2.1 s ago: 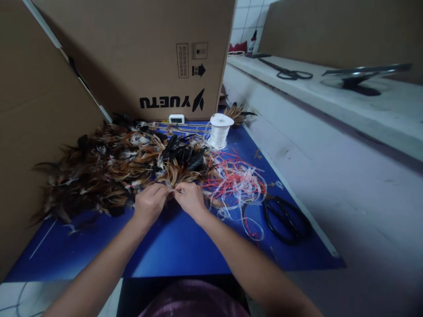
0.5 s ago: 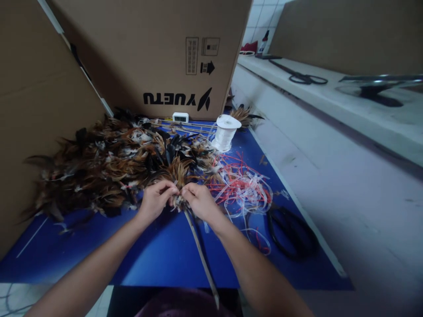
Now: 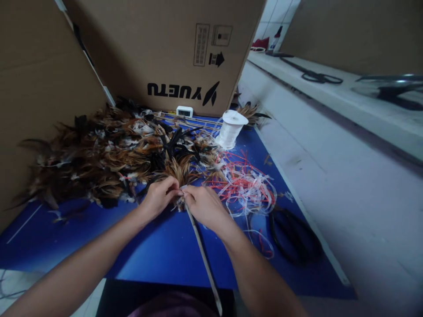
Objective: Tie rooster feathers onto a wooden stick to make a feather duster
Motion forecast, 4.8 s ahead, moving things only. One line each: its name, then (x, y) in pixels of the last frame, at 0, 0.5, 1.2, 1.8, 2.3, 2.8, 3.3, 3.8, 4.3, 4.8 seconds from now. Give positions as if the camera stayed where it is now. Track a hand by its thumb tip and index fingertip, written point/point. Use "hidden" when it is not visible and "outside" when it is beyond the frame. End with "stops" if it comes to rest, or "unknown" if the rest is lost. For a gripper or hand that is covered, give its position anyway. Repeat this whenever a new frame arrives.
white binding string: hidden hidden (192, 217) (190, 211) (194, 225) (191, 230) stops
left hand: (180, 191)/(178, 190) (180, 195)/(180, 201) (181, 195)/(185, 197) (184, 197)/(178, 198) (180, 200)/(183, 201) (179, 201)/(182, 201) (178, 201)/(182, 202) (177, 201)/(182, 203) stops
right hand: (187, 193)/(184, 200) (187, 196)/(185, 199) (194, 191)/(187, 195) (186, 199)/(185, 204) (191, 191)/(182, 192) (189, 191)/(182, 192) (190, 191)/(183, 191) (190, 192)/(185, 192) (190, 191)/(185, 192) (195, 191)/(192, 192)

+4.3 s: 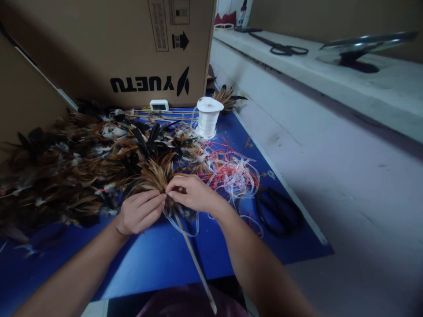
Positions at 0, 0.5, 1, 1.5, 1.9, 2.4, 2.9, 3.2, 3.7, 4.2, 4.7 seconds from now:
white binding string: (180, 231) (180, 232) (181, 225) (180, 227) (177, 217) (182, 206) (181, 206) (180, 200) (173, 197) (170, 194) (167, 193)
left hand: (161, 208)/(166, 208) (162, 209)/(167, 208) (159, 209)/(167, 206) (162, 208)/(167, 211) (163, 197)/(162, 198) (169, 196)/(169, 196) (168, 197)/(172, 197) (168, 197)/(171, 196) (167, 197)/(170, 197) (166, 197)/(166, 197) (165, 194)/(157, 191)
right hand: (172, 192)/(167, 195) (178, 191)/(175, 193) (180, 185)/(176, 189) (178, 184)/(176, 189) (183, 189)/(181, 193) (176, 195)/(174, 190) (176, 198)/(170, 198) (179, 191)/(176, 189) (170, 194)/(175, 191) (173, 194)/(169, 195) (170, 195)/(169, 197)

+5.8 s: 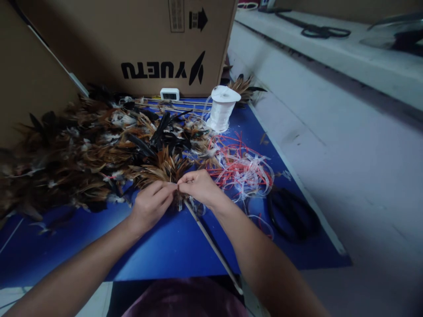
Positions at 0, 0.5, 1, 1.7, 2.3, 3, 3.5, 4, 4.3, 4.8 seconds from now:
left hand: (171, 192)/(178, 189) (171, 192)/(177, 186) (172, 187)/(172, 191) (172, 189)/(171, 194) (172, 188)/(171, 193) stops

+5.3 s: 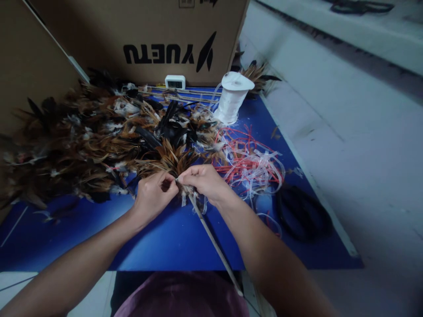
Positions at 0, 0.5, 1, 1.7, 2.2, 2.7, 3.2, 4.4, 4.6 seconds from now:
feather duster on wooden stick: (178, 179) (179, 179) (180, 180) (180, 180) (180, 181) (179, 182) (179, 183) (170, 162) (159, 154)
white binding string: (178, 180) (180, 181) (180, 182) (180, 179) (182, 181) (181, 183) (181, 184) (177, 161) (182, 155)
left hand: (173, 183)/(174, 185) (172, 186)/(173, 189) (171, 187)/(172, 189) (171, 186)/(172, 188) (169, 185)/(172, 187) (167, 188)/(170, 189) (168, 185)/(171, 186) (172, 165)/(179, 163) (163, 157)/(170, 157)
right hand: (180, 180)/(178, 180) (186, 180)/(184, 180) (187, 181)/(185, 182) (184, 183)/(187, 184) (190, 180)/(193, 185) (190, 183)/(194, 188) (180, 196)/(191, 195) (178, 176)/(183, 182) (189, 168)/(188, 169)

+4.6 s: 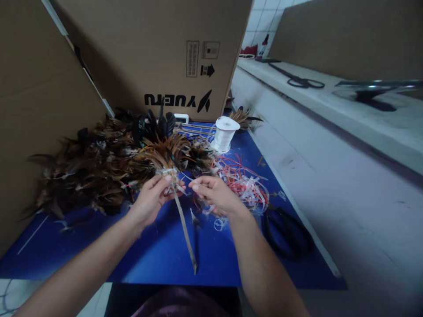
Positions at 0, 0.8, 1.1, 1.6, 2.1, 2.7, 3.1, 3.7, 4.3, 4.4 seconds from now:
feather duster on wooden stick: (170, 174) (142, 161) (134, 160) (130, 159) (127, 159) (127, 159) (124, 158) (119, 158) stops
white binding string: (186, 176) (201, 158) (194, 151) (212, 140) (237, 125) (139, 160) stops
tangle of red and white strings: (243, 185) (234, 190) (241, 186) (237, 180) (233, 174) (239, 172) stops
left hand: (173, 177)/(177, 177) (142, 163)/(144, 168) (134, 162)/(137, 167) (129, 162)/(133, 164) (129, 162)/(131, 164) (126, 162)/(131, 165) (121, 162)/(128, 165) (117, 161)/(125, 164) stops
right hand: (192, 186)/(191, 188) (259, 160)/(257, 154) (273, 143)/(272, 141) unknown

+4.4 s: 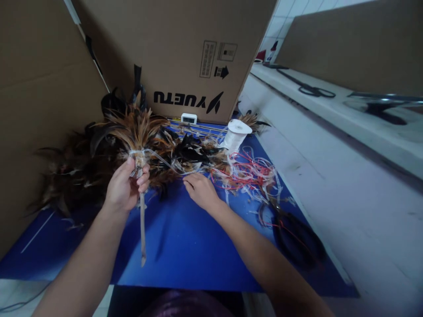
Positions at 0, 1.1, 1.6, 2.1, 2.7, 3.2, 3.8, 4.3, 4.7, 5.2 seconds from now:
feather duster on wooden stick: (137, 156) (158, 167) (173, 176) (186, 188) (191, 184) (193, 186) (183, 183) (192, 176) (190, 179) (183, 196)
small brown feather bundle with red tie: hidden hidden hidden (144, 187) (144, 187) (144, 187) (144, 187) (144, 187) (142, 188) (171, 174)
left hand: (136, 159)/(142, 164) (157, 168)/(160, 171) (171, 176)/(177, 179) (186, 189)/(189, 194) (188, 194)/(192, 196) (193, 197)/(193, 200) (184, 187)/(185, 194) (188, 202)/(187, 198) (189, 196)/(191, 195) (188, 190)/(190, 199)
right hand: (184, 183)/(180, 183) (215, 192)/(204, 190) (203, 203)/(200, 202) (201, 199)/(186, 198) (195, 193)/(183, 194) (197, 192)/(185, 190) (213, 193)/(205, 185) (151, 196)/(148, 197) (150, 184)/(149, 186) (172, 177)/(176, 168)

